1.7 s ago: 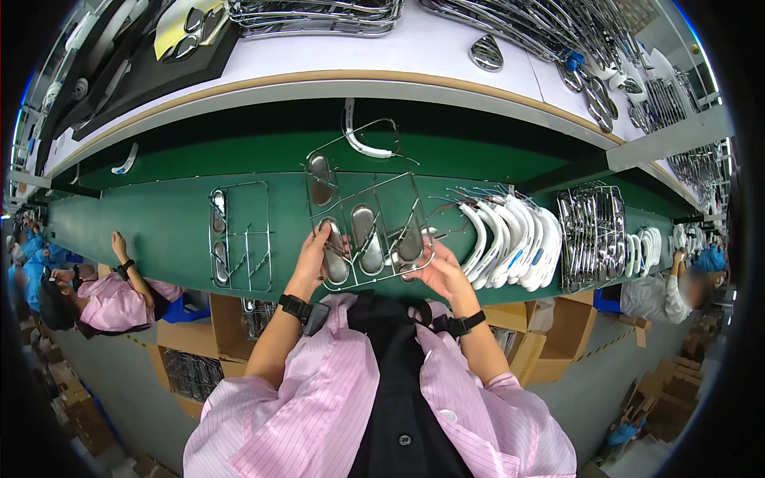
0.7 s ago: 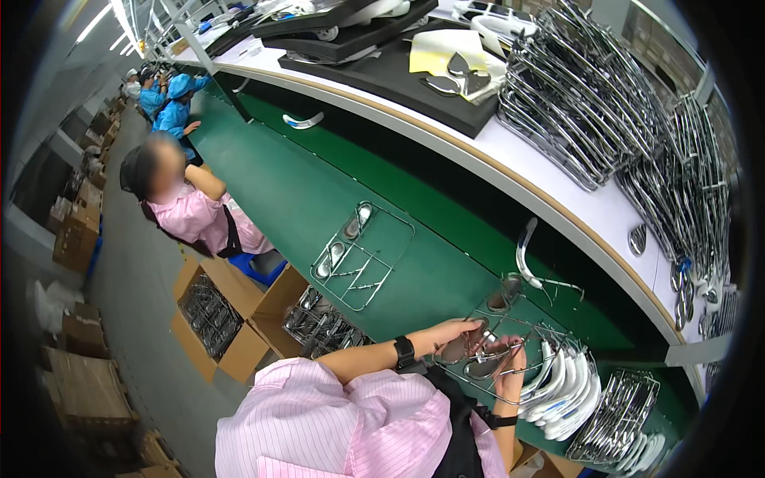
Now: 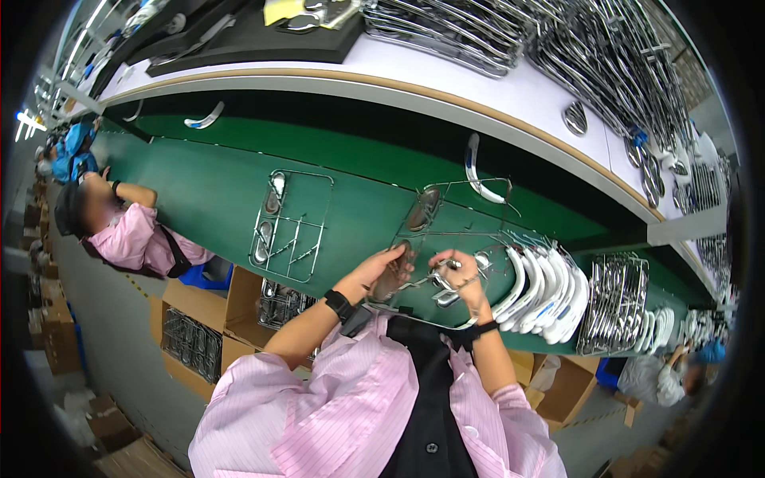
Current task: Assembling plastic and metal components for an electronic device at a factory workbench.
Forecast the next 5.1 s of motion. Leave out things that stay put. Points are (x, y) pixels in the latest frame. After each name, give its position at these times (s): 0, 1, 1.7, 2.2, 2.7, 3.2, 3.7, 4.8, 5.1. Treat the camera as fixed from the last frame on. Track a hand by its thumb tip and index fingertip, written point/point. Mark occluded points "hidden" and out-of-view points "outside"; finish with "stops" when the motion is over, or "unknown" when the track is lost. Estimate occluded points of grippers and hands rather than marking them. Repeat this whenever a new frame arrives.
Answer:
chrome wire rack: (440, 253) (295, 220) stops
curved white plastic housing with blue battery: (475, 177) (519, 179) (456, 245) (388, 250) (371, 232) (394, 230) (410, 241) (494, 236) (514, 215)
chrome teardrop cover: hidden (483, 263) (480, 258) (476, 253) (401, 254) (413, 261) (422, 270) (426, 288) (431, 271)
left hand: (400, 244)/(409, 251) (282, 203)/(263, 185) (403, 263)/(409, 251) (423, 244)/(417, 223) (357, 223)/(390, 212) (369, 227)/(400, 209) (413, 248)/(400, 212) (422, 233)/(444, 215) (435, 227)/(449, 215)
right hand: (439, 268)/(436, 260) (506, 198)/(509, 190) (476, 270)/(481, 250) (484, 246)/(499, 242) (411, 273)/(422, 239) (423, 282)/(436, 250) (424, 285)/(443, 257) (438, 282)/(451, 256) (440, 261)/(453, 242)

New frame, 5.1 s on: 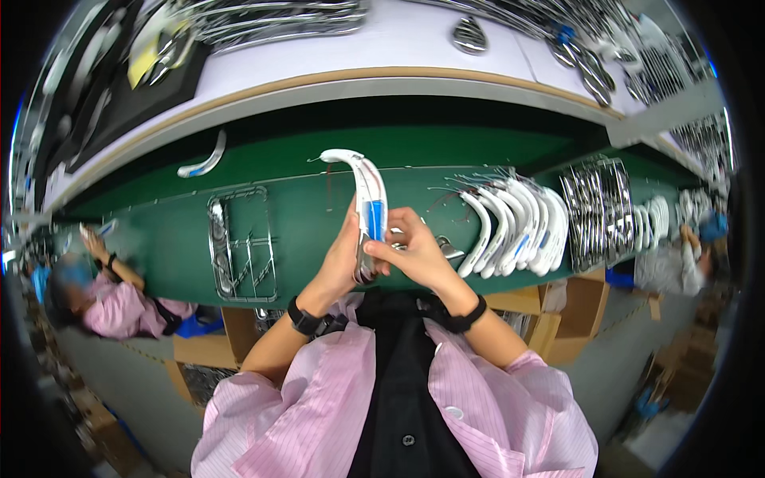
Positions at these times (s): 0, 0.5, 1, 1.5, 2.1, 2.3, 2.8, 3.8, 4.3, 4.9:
curved white plastic housing with blue battery: (371, 206) (368, 127) (434, 131) stops
curved white plastic housing with blue battery: hidden (525, 229) (532, 224) (388, 238) (342, 241) (361, 219) (332, 209) (362, 237) (351, 247) (400, 236)
chrome teardrop cover: hidden (464, 239) (464, 239) (464, 239) (460, 248) (445, 257) (376, 283) (393, 331) (393, 349) (384, 356)
left hand: (351, 214)/(368, 192) (352, 145)/(347, 119) (390, 226)/(386, 206) (385, 229)/(396, 228) (320, 233)/(353, 223) (339, 215)/(373, 196) (370, 236)/(340, 192) (387, 295)/(377, 225) (392, 314)/(351, 202) (348, 261)/(417, 262)
right hand: (372, 246)/(383, 218) (513, 238)/(530, 236) (522, 232)/(538, 238) (437, 239)/(439, 219) (456, 247)/(477, 235) (438, 264)/(473, 244) (380, 277)/(398, 240) (384, 318)/(391, 318) (373, 333)/(376, 303) (404, 327)/(405, 248)

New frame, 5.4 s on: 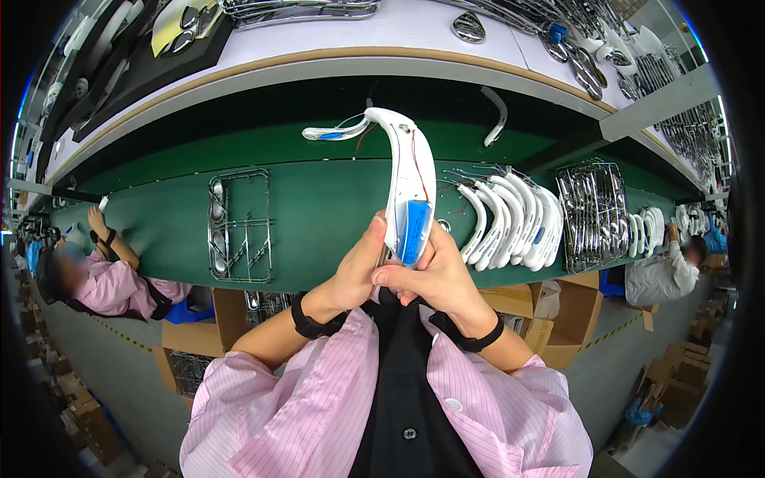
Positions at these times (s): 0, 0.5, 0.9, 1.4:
curved white plastic housing with blue battery: (412, 191) (412, 192) (408, 188) (361, 188)
chrome teardrop cover: (382, 263) (379, 266) (394, 254) (399, 271)
left hand: (372, 216)/(414, 214) (371, 199)/(423, 198) (370, 196)/(430, 203) (354, 232)/(379, 189)
right hand: (379, 276)/(386, 221) (383, 273)/(393, 223) (378, 261)/(395, 212) (382, 281)/(404, 194)

